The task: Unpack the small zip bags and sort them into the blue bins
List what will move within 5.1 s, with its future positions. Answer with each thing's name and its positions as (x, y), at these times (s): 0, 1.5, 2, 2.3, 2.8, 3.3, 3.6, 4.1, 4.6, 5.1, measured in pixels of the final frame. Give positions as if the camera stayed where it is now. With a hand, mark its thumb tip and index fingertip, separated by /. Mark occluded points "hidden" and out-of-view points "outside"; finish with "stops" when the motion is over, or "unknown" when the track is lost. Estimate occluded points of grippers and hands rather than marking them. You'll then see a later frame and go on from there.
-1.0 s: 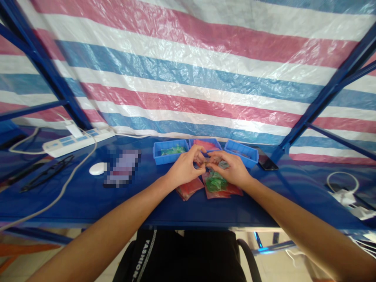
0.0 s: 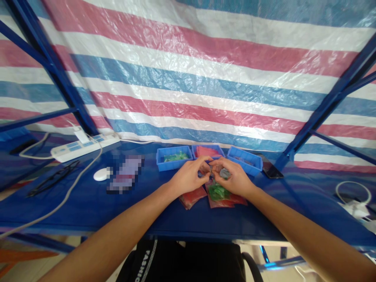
small clear zip bag: (211, 173) (210, 173) (225, 158) (232, 154) hidden hidden hidden hidden hidden hidden
left hand: (208, 176)/(214, 163) (206, 173)/(213, 156) (204, 169)/(209, 165) (207, 180)/(212, 173) (205, 176)/(209, 175) (207, 176)/(213, 175) (209, 170)/(213, 168) (212, 168)/(215, 166) (210, 170)/(213, 160) (209, 174)/(212, 161)
right hand: (216, 173)/(210, 166) (213, 171)/(209, 167) (229, 158)/(225, 157) (236, 154)/(233, 155) (231, 154)/(232, 157) (231, 153)/(230, 158) (220, 165)/(217, 159) (216, 171)/(215, 166) (217, 171)/(215, 165) (213, 172)/(213, 165)

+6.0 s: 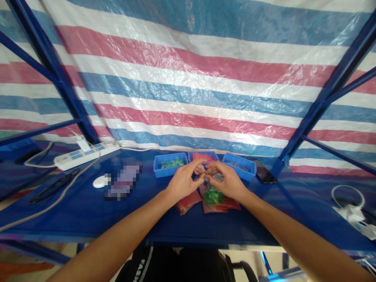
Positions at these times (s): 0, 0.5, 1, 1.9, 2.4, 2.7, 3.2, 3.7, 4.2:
small clear zip bag: (205, 175) (206, 173) (207, 175) (228, 162) hidden hidden hidden hidden hidden
left hand: (203, 176)/(207, 164) (208, 180)/(212, 165) (204, 174)/(208, 167) (206, 188)/(211, 182) (205, 186)/(217, 176) (205, 186)/(211, 179) (207, 178)/(209, 176) (209, 181)/(208, 166) (205, 173)/(204, 159)
right hand: (208, 177)/(206, 170) (210, 172)/(211, 162) (209, 175)/(207, 170) (229, 161)/(231, 161) (223, 161)/(223, 157) (221, 163)/(219, 157) (217, 169)/(214, 164) (209, 177)/(208, 171) (210, 174)/(210, 172)

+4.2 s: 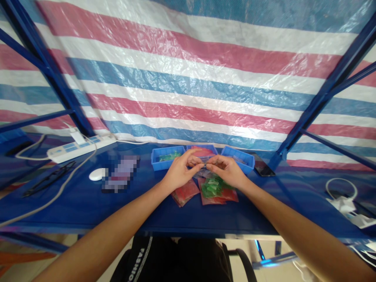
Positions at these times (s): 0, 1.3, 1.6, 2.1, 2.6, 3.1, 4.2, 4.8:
small clear zip bag: (204, 168) (197, 166) (199, 165) (190, 151) (188, 151) (186, 153) (203, 161) (204, 168)
left hand: (204, 167)/(203, 152) (192, 167)/(194, 163) (198, 165)/(198, 158) (190, 151)/(190, 149) (188, 148)/(188, 146) (191, 152)/(189, 146) (200, 162)/(200, 152) (202, 165)/(204, 156)
right hand: (208, 167)/(208, 165) (208, 172)/(201, 170) (208, 172)/(199, 168) (205, 174)/(197, 172) (199, 176)/(190, 175) (198, 173)/(194, 172) (211, 162)/(207, 159) (210, 169)/(206, 165)

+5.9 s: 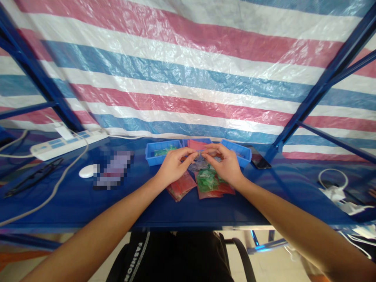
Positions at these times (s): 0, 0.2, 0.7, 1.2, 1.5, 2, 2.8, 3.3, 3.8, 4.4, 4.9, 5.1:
small clear zip bag: (200, 158) (200, 160) (200, 160) (200, 160) (200, 155) (231, 139) (230, 142) hidden hidden hidden hidden hidden
left hand: (198, 157)/(200, 156) (198, 156)/(201, 157) (199, 158)/(200, 159) (199, 158)/(200, 160) (194, 153)/(196, 150) (197, 158)/(198, 152) (198, 161)/(201, 158) (197, 170)/(203, 167) (196, 159)/(199, 155) (197, 164)/(204, 156) (196, 158)/(200, 157) (196, 157)/(199, 157)
right hand: (205, 157)/(205, 149) (204, 157)/(204, 151) (204, 157)/(205, 149) (203, 157)/(204, 149) (206, 154)/(206, 148) (233, 139)/(232, 133) (230, 135)/(230, 137) (218, 147)/(215, 146) (204, 162)/(201, 154) (206, 157)/(207, 149) (206, 154)/(201, 154) (205, 157)/(203, 155)

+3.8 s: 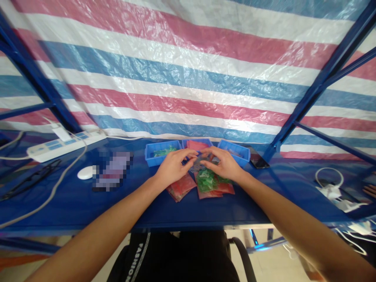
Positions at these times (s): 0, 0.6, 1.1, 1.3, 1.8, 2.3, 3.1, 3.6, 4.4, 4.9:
left hand: (195, 159)/(198, 155) (197, 164)/(204, 156) (196, 158)/(199, 157) (196, 157)/(198, 157) (198, 158)/(200, 158) (199, 162)/(201, 162) (196, 164)/(196, 164) (199, 165)/(204, 151) (197, 161)/(201, 160) (198, 160)/(198, 159)
right hand: (203, 163)/(201, 155) (205, 157)/(206, 149) (206, 154)/(201, 154) (204, 158)/(202, 155) (204, 157)/(204, 154) (204, 158)/(203, 151) (201, 165)/(199, 155) (203, 161)/(201, 148) (202, 163)/(199, 152) (202, 161)/(200, 160)

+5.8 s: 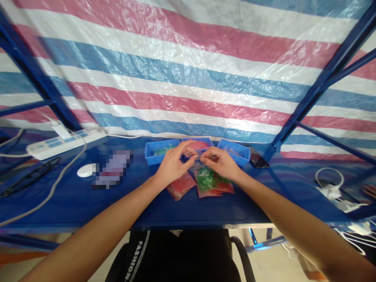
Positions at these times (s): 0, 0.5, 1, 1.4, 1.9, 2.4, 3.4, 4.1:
small clear zip bag: (199, 161) (204, 158) (217, 148) hidden hidden hidden hidden hidden
left hand: (195, 157)/(197, 143) (197, 163)/(199, 144) (196, 169)/(202, 164) (193, 161)/(199, 159) (197, 159)/(201, 151) (197, 161)/(200, 150) (194, 165)/(198, 155) (197, 162)/(198, 153)
right hand: (202, 160)/(201, 160) (208, 153)/(208, 153) (217, 148)/(216, 145) (209, 155)/(206, 151) (201, 162)/(200, 155) (202, 160)/(201, 153) (199, 165)/(198, 158) (201, 160)/(201, 156)

